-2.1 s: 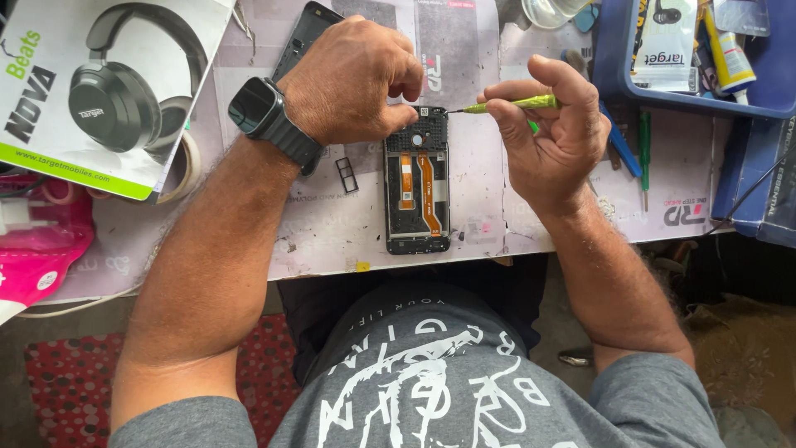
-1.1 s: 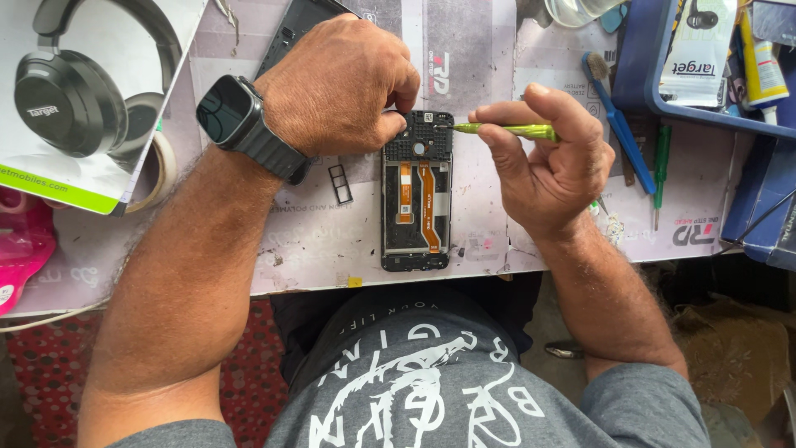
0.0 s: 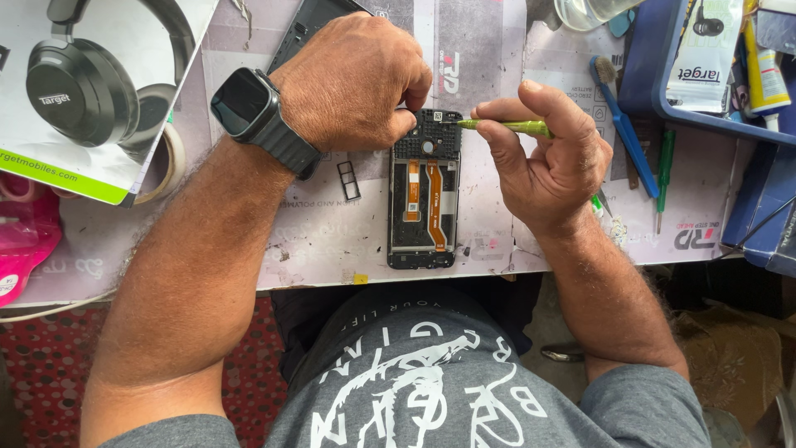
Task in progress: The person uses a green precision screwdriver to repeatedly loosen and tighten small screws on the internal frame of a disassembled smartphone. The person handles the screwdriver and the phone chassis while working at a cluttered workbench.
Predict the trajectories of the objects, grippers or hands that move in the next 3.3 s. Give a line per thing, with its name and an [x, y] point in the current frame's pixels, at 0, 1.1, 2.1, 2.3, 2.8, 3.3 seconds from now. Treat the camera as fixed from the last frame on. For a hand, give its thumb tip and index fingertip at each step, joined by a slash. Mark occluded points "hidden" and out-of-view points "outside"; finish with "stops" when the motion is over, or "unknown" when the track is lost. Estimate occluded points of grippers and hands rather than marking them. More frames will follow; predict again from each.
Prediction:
right hand: [480, 126]/[527, 88] [502, 106]/[504, 63] [487, 119]/[507, 64] [473, 114]/[499, 64] [487, 103]/[494, 60] [482, 97]/[502, 57]

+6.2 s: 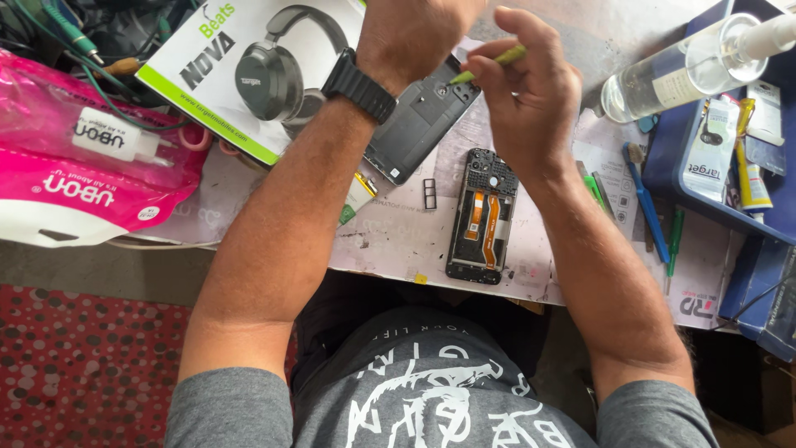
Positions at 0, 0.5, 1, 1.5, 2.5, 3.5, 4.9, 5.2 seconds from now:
green precision screwdriver: [488, 65] [604, 110] [589, 102] [600, 104] [630, 111] [624, 114] [562, 146] [559, 144]
right hand: [474, 58]/[504, 20] [601, 97]/[646, 69] [579, 89]/[616, 64] [586, 90]/[629, 61] [634, 107]/[686, 79] [625, 108]/[681, 79] [542, 143]/[583, 112] [537, 142]/[577, 110]

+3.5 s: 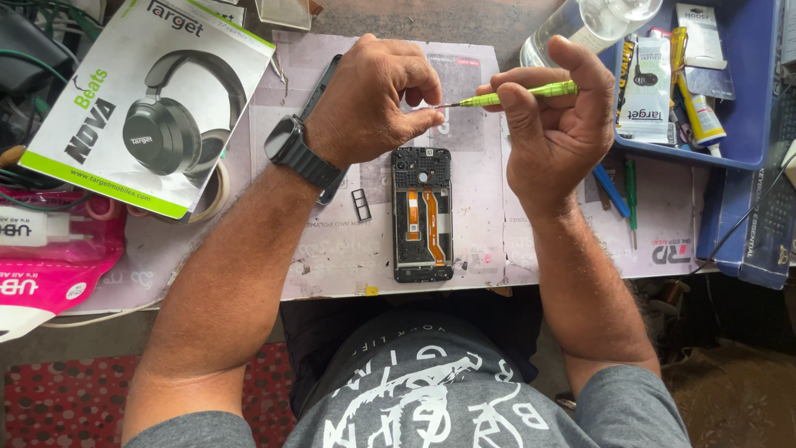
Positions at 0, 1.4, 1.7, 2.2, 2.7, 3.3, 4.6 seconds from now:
green precision screwdriver: [510, 96] [469, 138] [464, 137] [448, 138] [446, 128] stops
left hand: [442, 119]/[433, 107] [403, 143]/[402, 124] [404, 143]/[401, 123] [405, 141]/[401, 122] [410, 143]/[402, 125] stops
right hand: [509, 89]/[551, 48] [451, 138]/[477, 101] [447, 139]/[470, 100] [431, 140]/[437, 103] [441, 121]/[436, 84] [439, 124]/[444, 80] [436, 125]/[435, 85]

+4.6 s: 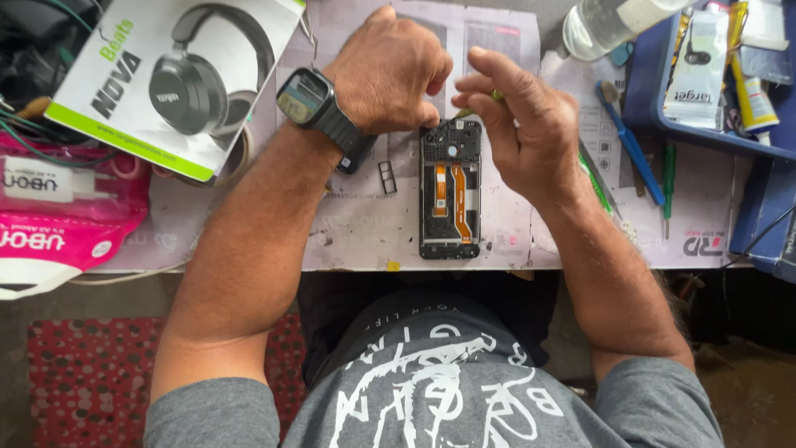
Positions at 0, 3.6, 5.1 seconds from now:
green precision screwdriver: [480, 105] [430, 29] [514, 26]
left hand: [435, 124]/[426, 96] outside/[375, 3] [454, 52]/[448, 43]
right hand: [470, 100]/[476, 55] [425, 11]/outside [542, 2]/outside

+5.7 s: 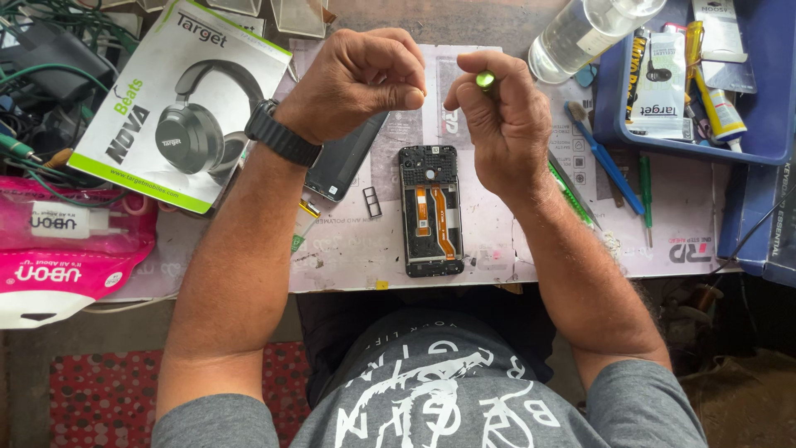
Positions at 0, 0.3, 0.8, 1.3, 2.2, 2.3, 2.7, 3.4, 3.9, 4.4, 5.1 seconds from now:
green precision screwdriver: [484, 82] [522, 78] [516, 83] [516, 86] [506, 92] [506, 89] [509, 88] [521, 117] [509, 166] [497, 175] [489, 171]
left hand: [419, 104]/[419, 95] [425, 102]/[421, 99] [430, 121]/[424, 106] [430, 121]/[424, 106] [429, 111]/[421, 100] [430, 109]/[421, 98] [430, 108]/[424, 100] [430, 134]/[419, 112] [424, 152]/[427, 134] [420, 163]/[421, 143] [420, 166]/[422, 144]
right hand: [466, 79]/[467, 58] [517, 80]/[507, 72] [544, 80]/[577, 46] [541, 84]/[575, 53] [529, 91]/[564, 71] [527, 90]/[564, 70] [512, 92]/[558, 62] [525, 122]/[573, 89] [511, 170]/[543, 138] [489, 179]/[513, 149] [475, 176]/[495, 146]

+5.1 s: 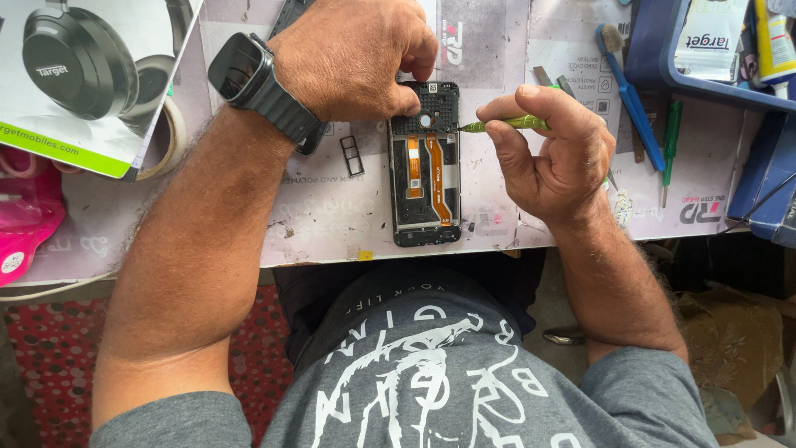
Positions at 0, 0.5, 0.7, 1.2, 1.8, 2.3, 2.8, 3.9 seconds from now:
green precision screwdriver: [507, 123] [486, 126] [490, 121] [492, 121] hidden hidden hidden hidden
left hand: [411, 102]/[414, 70] [414, 111]/[427, 92] [417, 109]/[428, 93] [416, 107]/[430, 90] [415, 108]/[430, 92] [417, 108]/[432, 91] [416, 108]/[432, 92] [416, 103]/[430, 80]
right hand: [487, 127]/[523, 88] [470, 128]/[487, 92] [489, 121]/[492, 79] [479, 127]/[492, 87] [482, 128]/[488, 86] [480, 129]/[496, 88] [477, 127]/[491, 86] [476, 128]/[497, 82]

